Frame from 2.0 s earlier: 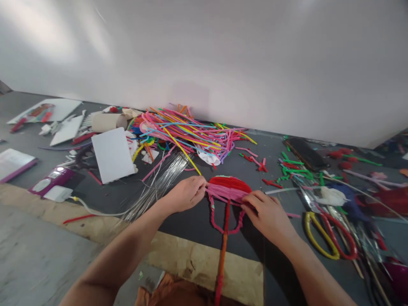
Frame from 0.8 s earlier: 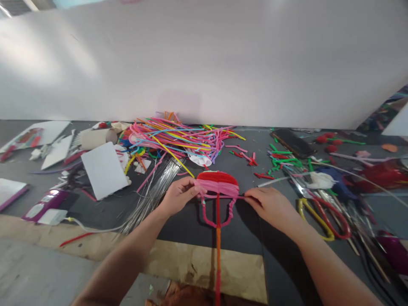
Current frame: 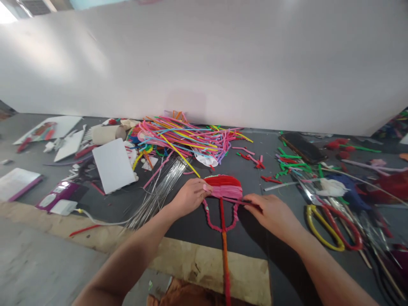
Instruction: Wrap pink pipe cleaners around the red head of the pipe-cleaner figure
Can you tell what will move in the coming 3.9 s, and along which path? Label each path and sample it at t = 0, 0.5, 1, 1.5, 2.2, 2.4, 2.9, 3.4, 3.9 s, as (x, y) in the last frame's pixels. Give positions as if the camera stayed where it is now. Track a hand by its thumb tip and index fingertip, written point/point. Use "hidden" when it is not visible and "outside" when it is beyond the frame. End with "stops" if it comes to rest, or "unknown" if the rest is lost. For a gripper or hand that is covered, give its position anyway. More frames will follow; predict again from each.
pink pipe cleaner: (233, 201) (236, 200) (229, 192) (227, 193) (228, 190) (228, 190) (228, 191) (227, 194) (225, 191)
right hand: (247, 204)/(244, 201) (243, 201)/(239, 199) (231, 194)/(230, 194) (226, 195)/(224, 195) (225, 195)/(224, 194) (225, 194)/(223, 193) stops

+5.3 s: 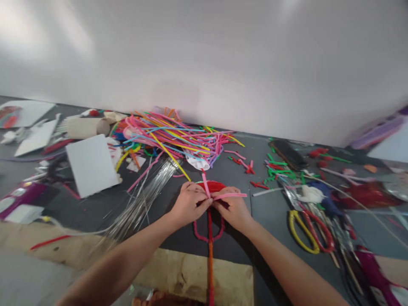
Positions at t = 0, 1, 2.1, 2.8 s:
red and pink pipe-cleaner figure with orange stem: (210, 210) (211, 201) (251, 176) (367, 150)
left hand: (211, 199)/(210, 206) (207, 194)/(207, 195) (206, 203)/(212, 207) (204, 193)/(205, 195)
right hand: (212, 200)/(208, 197) (224, 193)/(222, 195) (244, 220)/(236, 217) (324, 169)/(329, 173)

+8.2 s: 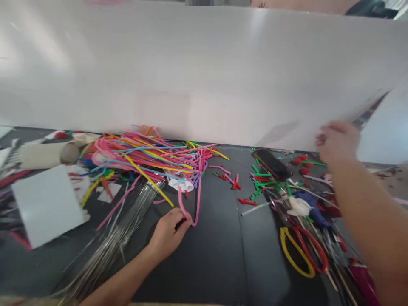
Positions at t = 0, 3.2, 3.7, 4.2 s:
red and pink pipe-cleaner figure with orange stem: hidden hidden (354, 140) (268, 185)
pink pipe cleaner: (195, 223) (179, 207) stops
left hand: (188, 219)/(191, 223) (181, 225)/(189, 224) (181, 228)/(190, 227) (180, 234)/(189, 233)

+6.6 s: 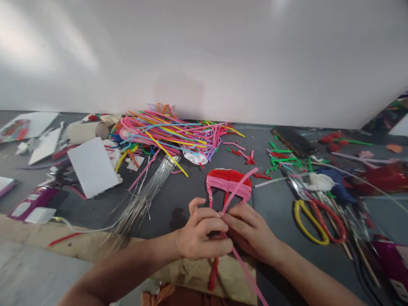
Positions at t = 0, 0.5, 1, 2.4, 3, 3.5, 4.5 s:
red and pink pipe-cleaner figure with orange stem: (227, 195) (226, 193) (225, 195) (214, 200) (215, 197) (212, 194) (216, 198)
pink pipe cleaner: (226, 233) (206, 236) (236, 222) (234, 203) (233, 196) (231, 200) (222, 197)
left hand: (220, 233)/(228, 245) (220, 209)/(219, 209) (217, 212)/(222, 204) (209, 199)/(209, 200) (198, 187)/(200, 191) (189, 178)/(193, 179) (218, 219)/(221, 216)
right hand: (229, 226)/(216, 219) (234, 214)/(220, 204) (248, 206)/(231, 195) (237, 203)/(234, 202) (247, 202)/(243, 196) (245, 209)/(233, 206) (241, 204)/(231, 203)

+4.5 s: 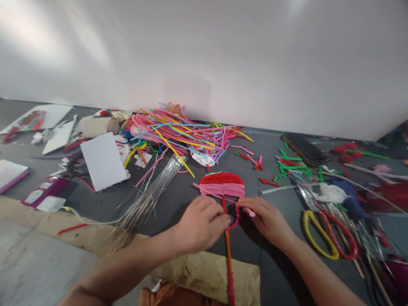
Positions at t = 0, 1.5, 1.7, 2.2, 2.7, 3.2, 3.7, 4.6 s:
red and pink pipe-cleaner figure with orange stem: (223, 200) (209, 197) (211, 190) (224, 199) (223, 200) (222, 199) (221, 197) (224, 201)
pink pipe cleaner: (228, 200) (289, 191) (304, 189) (305, 207) (263, 210) (252, 207) (251, 203) (235, 209)
left hand: (224, 221)/(227, 219) (185, 199)/(187, 210) (189, 207)/(190, 218) (220, 216)/(217, 215) (216, 205)/(218, 200) (218, 206)/(216, 206) (207, 199)/(212, 200) (202, 182)/(202, 187)
right hand: (248, 208)/(238, 206) (303, 187)/(297, 185) (319, 187)/(311, 186) (320, 196)/(311, 196) (278, 202)/(271, 203) (266, 202)/(259, 204) (273, 199)/(268, 199) (246, 207)/(243, 206)

